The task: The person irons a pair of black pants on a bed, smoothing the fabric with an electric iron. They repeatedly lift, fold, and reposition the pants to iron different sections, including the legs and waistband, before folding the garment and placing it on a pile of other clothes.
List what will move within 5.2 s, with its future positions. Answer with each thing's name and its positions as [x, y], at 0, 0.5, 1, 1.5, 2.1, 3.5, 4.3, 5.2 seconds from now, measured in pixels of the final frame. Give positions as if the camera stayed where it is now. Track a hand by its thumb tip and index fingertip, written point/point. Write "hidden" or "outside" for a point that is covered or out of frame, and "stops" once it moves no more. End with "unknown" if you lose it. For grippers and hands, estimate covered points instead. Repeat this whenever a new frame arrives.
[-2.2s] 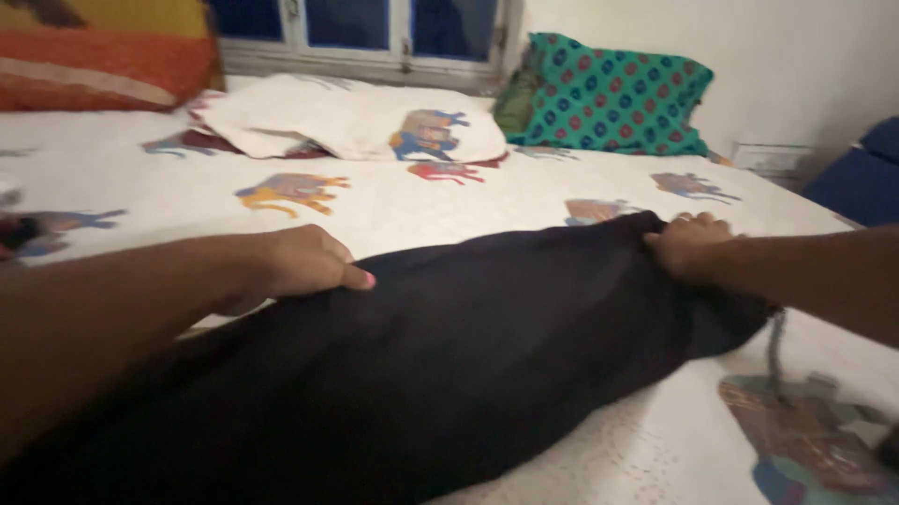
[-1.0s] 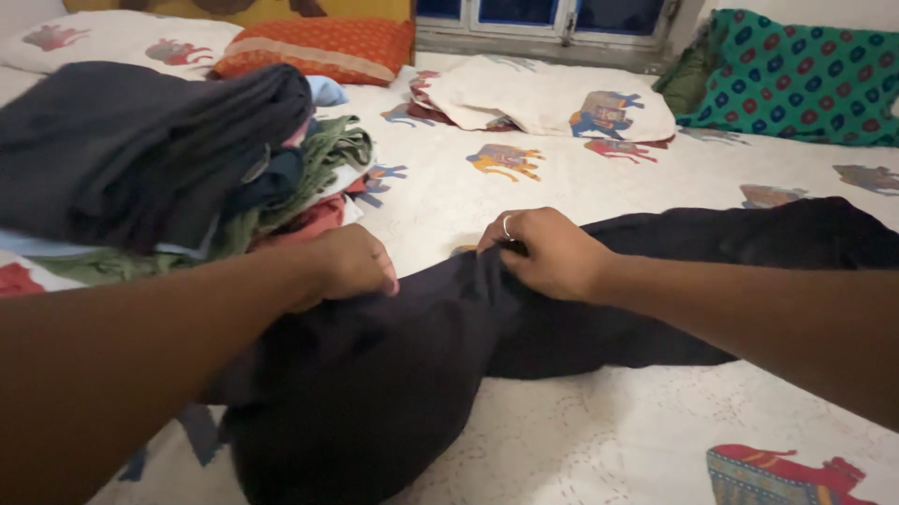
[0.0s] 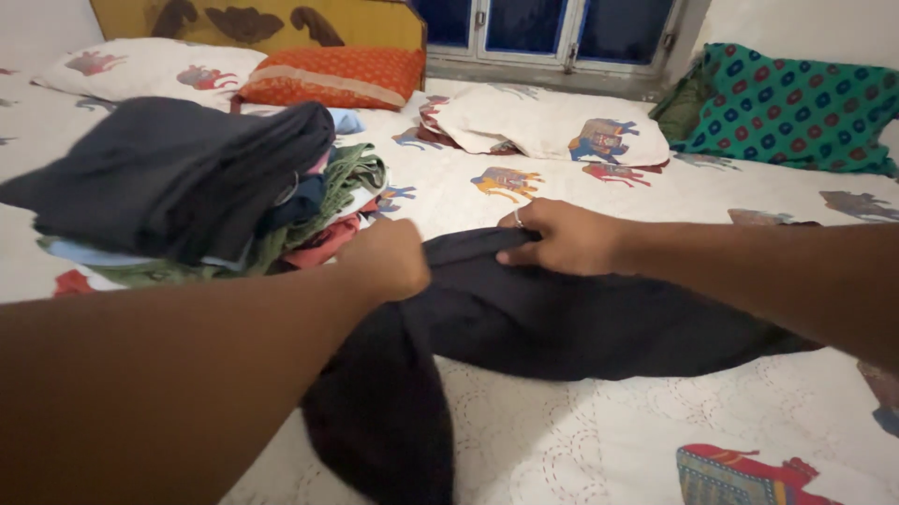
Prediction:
black pants: [555, 316] [579, 304] [557, 302] [476, 307] [438, 299] [502, 368] [479, 386] [435, 318]
left hand: [415, 268]/[408, 258] [374, 276]/[364, 247] [295, 281]/[309, 274] [172, 394]/[166, 371] [80, 314]/[104, 295] [153, 292]/[203, 301] [93, 255]/[107, 257] [168, 232]/[202, 253]
right hand: [499, 261]/[494, 246] [561, 232]/[542, 213] [556, 236]/[537, 219] [331, 365]/[354, 346] [276, 329]/[286, 319] [375, 232]/[375, 226] [267, 225]/[279, 211] [115, 320]/[181, 259]

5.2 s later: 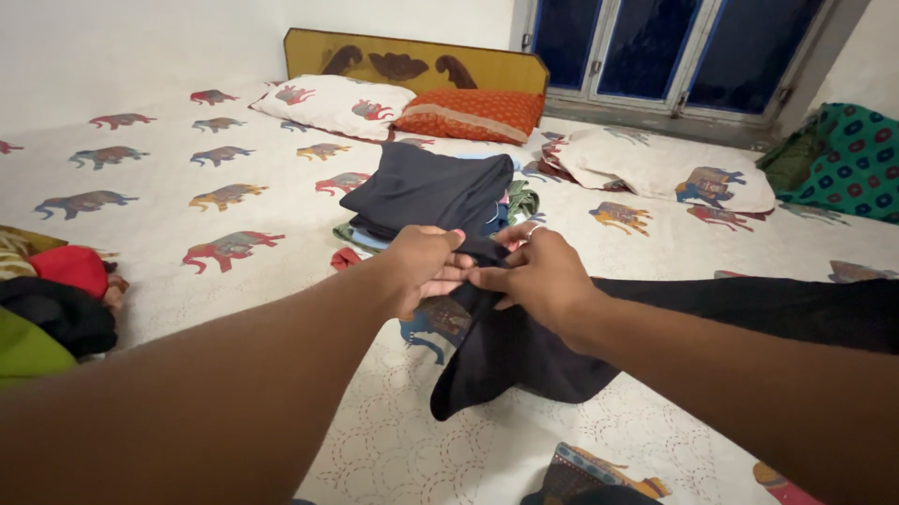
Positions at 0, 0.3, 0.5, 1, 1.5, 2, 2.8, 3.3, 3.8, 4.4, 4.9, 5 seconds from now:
black pants: [632, 302] [649, 295] [630, 342] [629, 347] [658, 299] [673, 299] [681, 315] [686, 321] [671, 309] [668, 315] [663, 269] [652, 291]
left hand: [460, 234]/[465, 247] [478, 267]/[477, 263] [454, 303]/[456, 288] [439, 324]/[452, 303] [475, 360]/[474, 339] [469, 336]/[459, 331] [463, 234]/[455, 221] [492, 185]/[501, 185] [483, 210]/[485, 204] [486, 156]/[481, 171] [425, 188]/[427, 191] [416, 222]/[414, 227]
right hand: [476, 278]/[493, 251] [503, 251]/[499, 263] [508, 240]/[504, 254] [526, 271]/[522, 273] [545, 306]/[537, 306] [553, 304]/[545, 307] [667, 148]/[646, 141] [534, 190]/[528, 184] [605, 175]/[587, 195] [656, 282]/[639, 269] [659, 217]/[649, 216] [646, 230]/[637, 221]

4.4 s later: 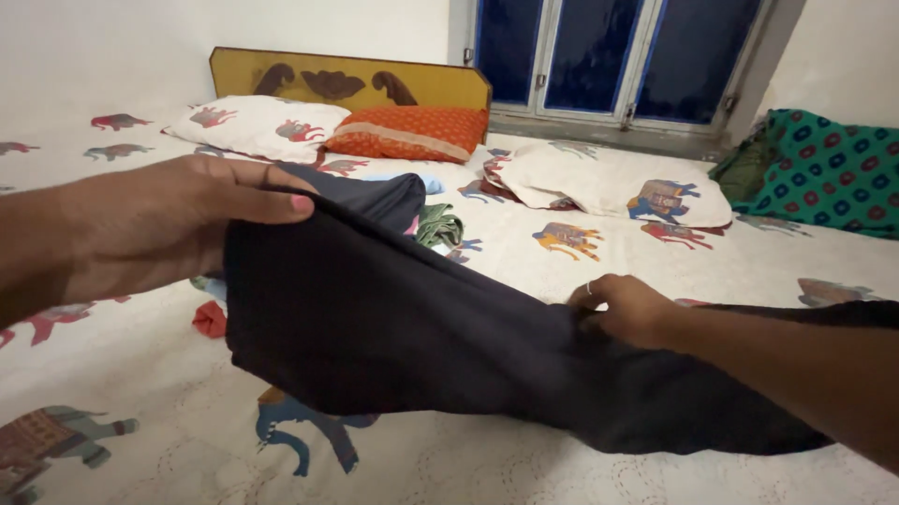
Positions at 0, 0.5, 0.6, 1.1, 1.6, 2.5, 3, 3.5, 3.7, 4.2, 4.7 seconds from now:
black pants: [597, 379] [599, 307] [593, 332] [599, 334] [590, 345] [615, 358] [582, 388] [567, 383] [563, 379] [572, 358] [572, 358]
left hand: [316, 197]/[327, 216] [272, 236]/[283, 239] [275, 278]/[279, 282] [296, 426]/[286, 427] [278, 459]/[261, 462] [256, 437]/[226, 492] [353, 379]/[347, 386] [344, 362]/[338, 361] [345, 338]/[343, 327] [450, 414]/[428, 358] [468, 402]/[442, 360]
right hand: [590, 327]/[571, 310] [591, 247]/[582, 246] [578, 262]/[570, 252] [514, 377]/[510, 338] [546, 411]/[557, 379] [619, 424]/[623, 412] [532, 349]/[526, 334] [511, 332]/[505, 328] [515, 328]/[508, 316] [548, 396]/[552, 352] [717, 440]/[709, 396]

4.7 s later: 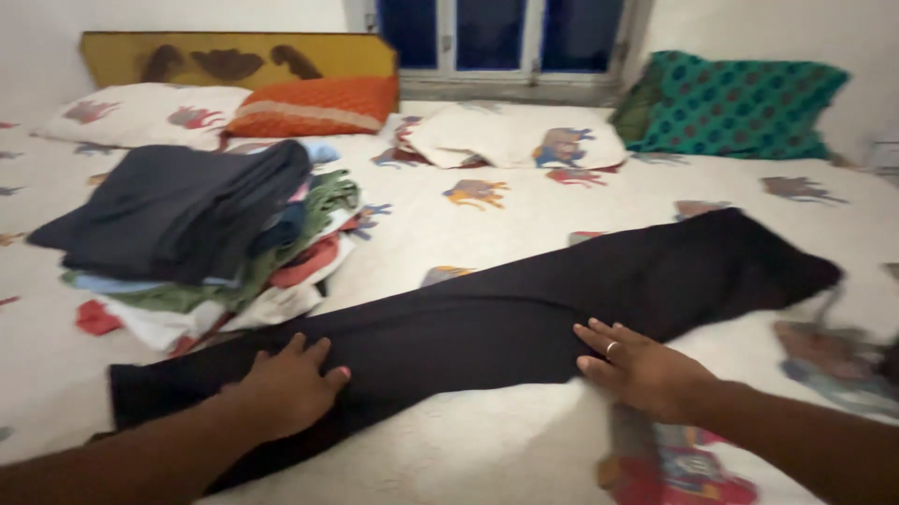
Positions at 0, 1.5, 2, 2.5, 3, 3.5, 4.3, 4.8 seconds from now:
chrome and black electric iron: hidden outside outside [792, 270] [767, 286] [703, 298] [640, 290] [600, 309]
left hand: [350, 370]/[328, 335] [628, 305]/[606, 274] [680, 280]/[667, 257] [661, 284]/[640, 251] [620, 286]/[603, 255] [560, 292]/[551, 266] [498, 302]/[498, 278] [463, 309]/[466, 282]
right hand: [588, 365]/[585, 328] outside outside [748, 201]/[779, 218] [716, 220]/[749, 243] [657, 248]/[674, 257] [603, 213]/[630, 242] [554, 239]/[589, 266]

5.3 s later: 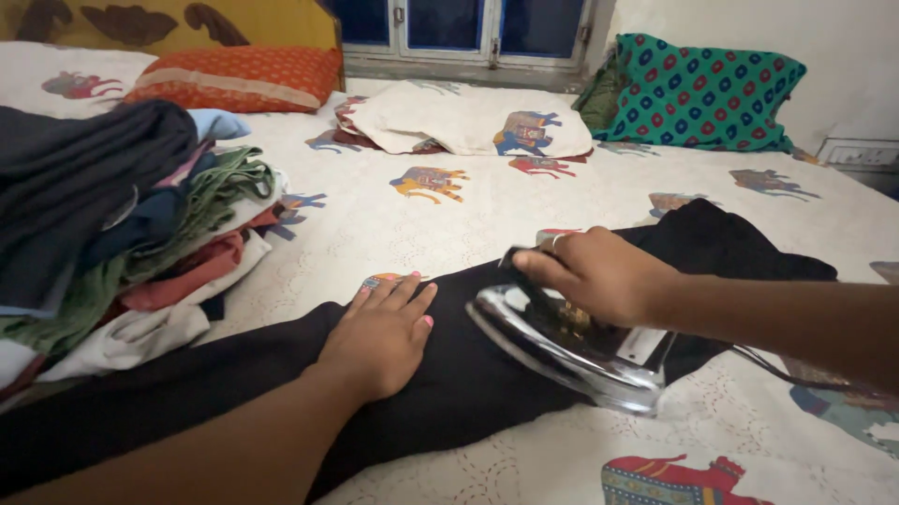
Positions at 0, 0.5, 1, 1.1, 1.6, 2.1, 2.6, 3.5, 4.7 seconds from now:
chrome and black electric iron: [576, 334] [536, 352] [509, 348] [514, 346] [467, 366] [449, 367] [423, 379] [395, 404] [274, 410]
left hand: [425, 321]/[427, 287] [388, 342]/[391, 303] [362, 361]/[351, 314] [360, 361]/[349, 313] [326, 359]/[316, 307] [254, 398]/[240, 344] [225, 408]/[230, 357] [153, 472]/[165, 406] [75, 470]/[99, 406]
right hand: [519, 258]/[545, 275] [478, 281]/[501, 294] [454, 274]/[484, 288] [453, 276]/[483, 293] [401, 281]/[450, 305] [380, 273]/[432, 308] [358, 270]/[411, 311] [305, 294]/[376, 324] [141, 303]/[267, 338]

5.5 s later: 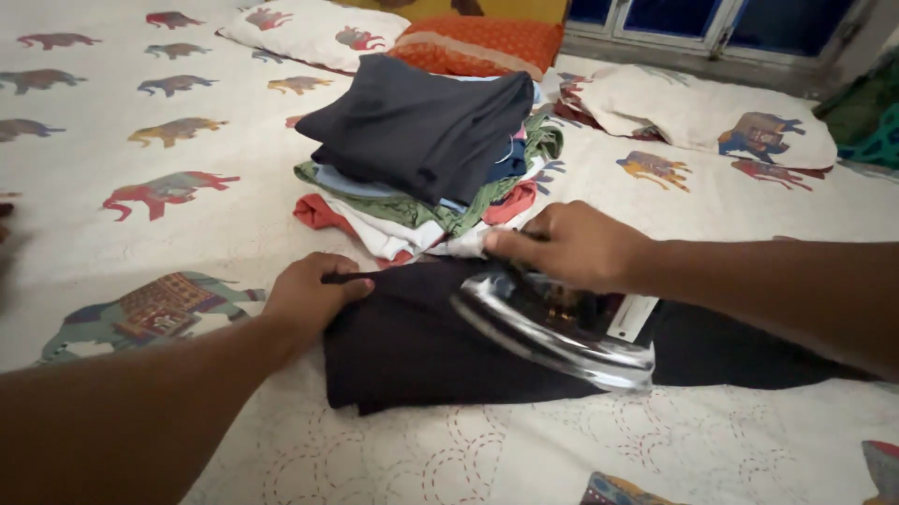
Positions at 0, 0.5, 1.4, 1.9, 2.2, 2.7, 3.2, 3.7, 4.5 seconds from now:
black pants: [688, 337] [665, 338] [617, 328] [643, 322] [656, 256] [608, 277] [647, 294] [674, 302] [674, 302]
chrome and black electric iron: [562, 320] [528, 325] [444, 325] [447, 337] [481, 334] [744, 303] outside outside outside
left hand: [370, 288]/[354, 275] [366, 281]/[358, 277] [344, 270]/[352, 268] [347, 268]/[354, 268] [332, 244]/[337, 246] [321, 239]/[330, 247] [379, 254]/[376, 245] [516, 290]/[516, 254] [608, 307]/[603, 276]
right hand: [491, 242]/[541, 269] [443, 231]/[504, 270] [355, 238]/[435, 262] [353, 259]/[415, 287] [392, 265]/[455, 290] [696, 210]/[735, 256] outside outside outside

